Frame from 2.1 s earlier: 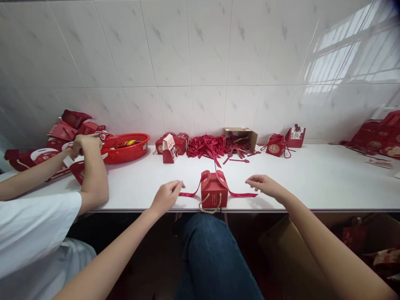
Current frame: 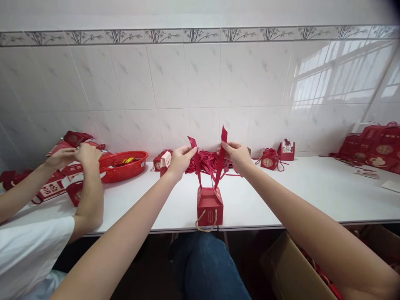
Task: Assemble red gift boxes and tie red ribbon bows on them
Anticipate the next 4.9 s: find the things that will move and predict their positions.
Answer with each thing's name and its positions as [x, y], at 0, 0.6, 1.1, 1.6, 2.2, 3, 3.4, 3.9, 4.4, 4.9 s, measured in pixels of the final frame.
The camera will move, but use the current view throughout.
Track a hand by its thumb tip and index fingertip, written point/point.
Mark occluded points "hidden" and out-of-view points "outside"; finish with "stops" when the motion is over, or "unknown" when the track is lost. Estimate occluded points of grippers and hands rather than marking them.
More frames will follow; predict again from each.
red gift box with rope handles: [210, 208] [210, 208] [210, 208] [210, 208] [210, 208] [210, 208] [215, 208] [221, 207] [214, 213] [212, 211]
red satin bow ribbon: [209, 179] [210, 166] [210, 168] [210, 171] [209, 194] [210, 195] [214, 196] [214, 190] [214, 194] [213, 194]
left hand: [198, 148]/[200, 150] [208, 151]/[203, 138] [208, 166]/[209, 154] [203, 161]/[201, 149] [167, 201]/[166, 198] [202, 196]/[195, 195] [195, 200]/[191, 200] [210, 187]/[214, 187] [209, 195]/[216, 194] [210, 194]/[215, 194]
right hand: [221, 141]/[221, 145] [215, 149]/[216, 150] [212, 162]/[211, 166] [215, 166]/[207, 164] [256, 190]/[257, 195] [220, 192]/[221, 187] [232, 197]/[234, 201] [221, 186]/[219, 192] [216, 196]/[216, 200] [217, 198]/[218, 200]

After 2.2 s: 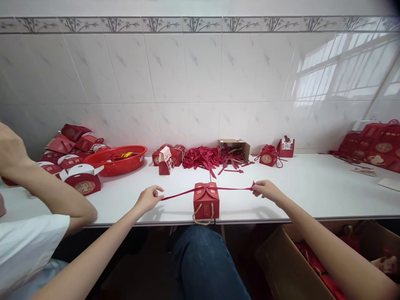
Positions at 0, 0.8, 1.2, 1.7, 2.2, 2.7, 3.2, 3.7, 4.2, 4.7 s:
red gift box with rope handles: [206, 202] [206, 202] [212, 202] [218, 201] [210, 206] [208, 205] [210, 203] [208, 203] [206, 202] [210, 204]
left hand: [165, 195]/[164, 192] [199, 190]/[193, 189] [193, 193]/[188, 193] [208, 181]/[211, 182] [206, 189]/[213, 188] [207, 188]/[212, 189] [201, 186]/[203, 188] [200, 186]/[197, 191] [195, 185]/[197, 187] [198, 189]/[199, 189]
right hand: [253, 185]/[253, 190] [217, 187]/[218, 182] [229, 192]/[230, 195] [218, 181]/[216, 186] [213, 190]/[213, 194] [214, 192]/[215, 194] [219, 190]/[219, 191] [224, 191]/[225, 193] [220, 194]/[222, 195] [214, 210]/[220, 189]

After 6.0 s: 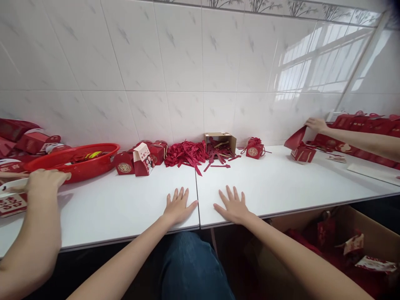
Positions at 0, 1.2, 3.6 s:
long red satin ribbon: [197, 167] [198, 182] [200, 205]
left hand: [197, 201]/[187, 190] [199, 180]/[197, 175] [198, 180]/[197, 175]
right hand: [214, 204]/[220, 191] [193, 209]/[200, 191] [208, 228]/[202, 230]

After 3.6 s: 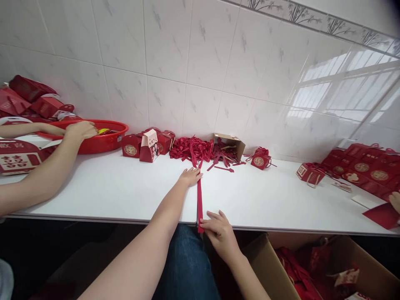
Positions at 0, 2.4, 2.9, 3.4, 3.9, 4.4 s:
long red satin ribbon: [200, 203] hidden hidden hidden [223, 210] [227, 200]
gift box with wedding couple picture: [149, 146] [149, 146] [151, 146] [169, 155] [172, 161] [181, 167]
left hand: [201, 177]/[200, 172] [192, 167]/[183, 156] [152, 141]/[135, 129] [164, 149]/[160, 136] [170, 149]/[170, 149] [178, 155]/[175, 157]

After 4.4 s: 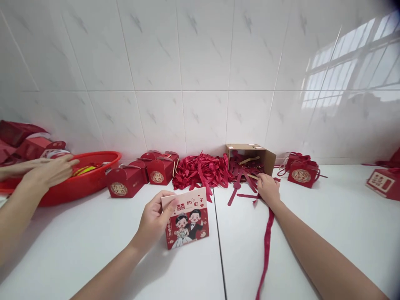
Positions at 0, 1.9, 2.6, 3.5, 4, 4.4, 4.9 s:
dark red handle strap: hidden hidden hidden [260, 187] [260, 186] [261, 182] [252, 193]
right hand: [259, 179]/[254, 176] [246, 173]/[244, 167] [256, 193]/[255, 202] [251, 191]/[255, 194] [252, 194]/[249, 193] [254, 183]/[257, 184] [240, 201]/[242, 198]

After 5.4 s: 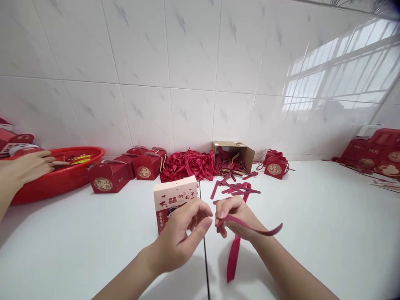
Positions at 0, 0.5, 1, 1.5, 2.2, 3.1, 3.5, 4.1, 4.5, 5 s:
dark red handle strap: [250, 227] [233, 230] [230, 221] [231, 226] [227, 229] [220, 214] [222, 216] [217, 215] [218, 218] [217, 223]
left hand: [211, 221]/[214, 225] [204, 221]/[207, 229] [205, 217]/[205, 222] [203, 218]/[206, 222] [202, 215]/[205, 222] [196, 217]/[200, 217] [199, 219]/[203, 219] [199, 216]/[204, 214] [200, 215]/[204, 212] [200, 213]/[202, 216]
right hand: [218, 222]/[222, 218] [208, 232]/[206, 229] [207, 227]/[205, 222] [208, 226]/[206, 224] [206, 227]/[205, 221] [200, 216]/[201, 225] [205, 214]/[208, 227] [206, 214]/[211, 225] [206, 215]/[210, 224] [204, 216]/[209, 226]

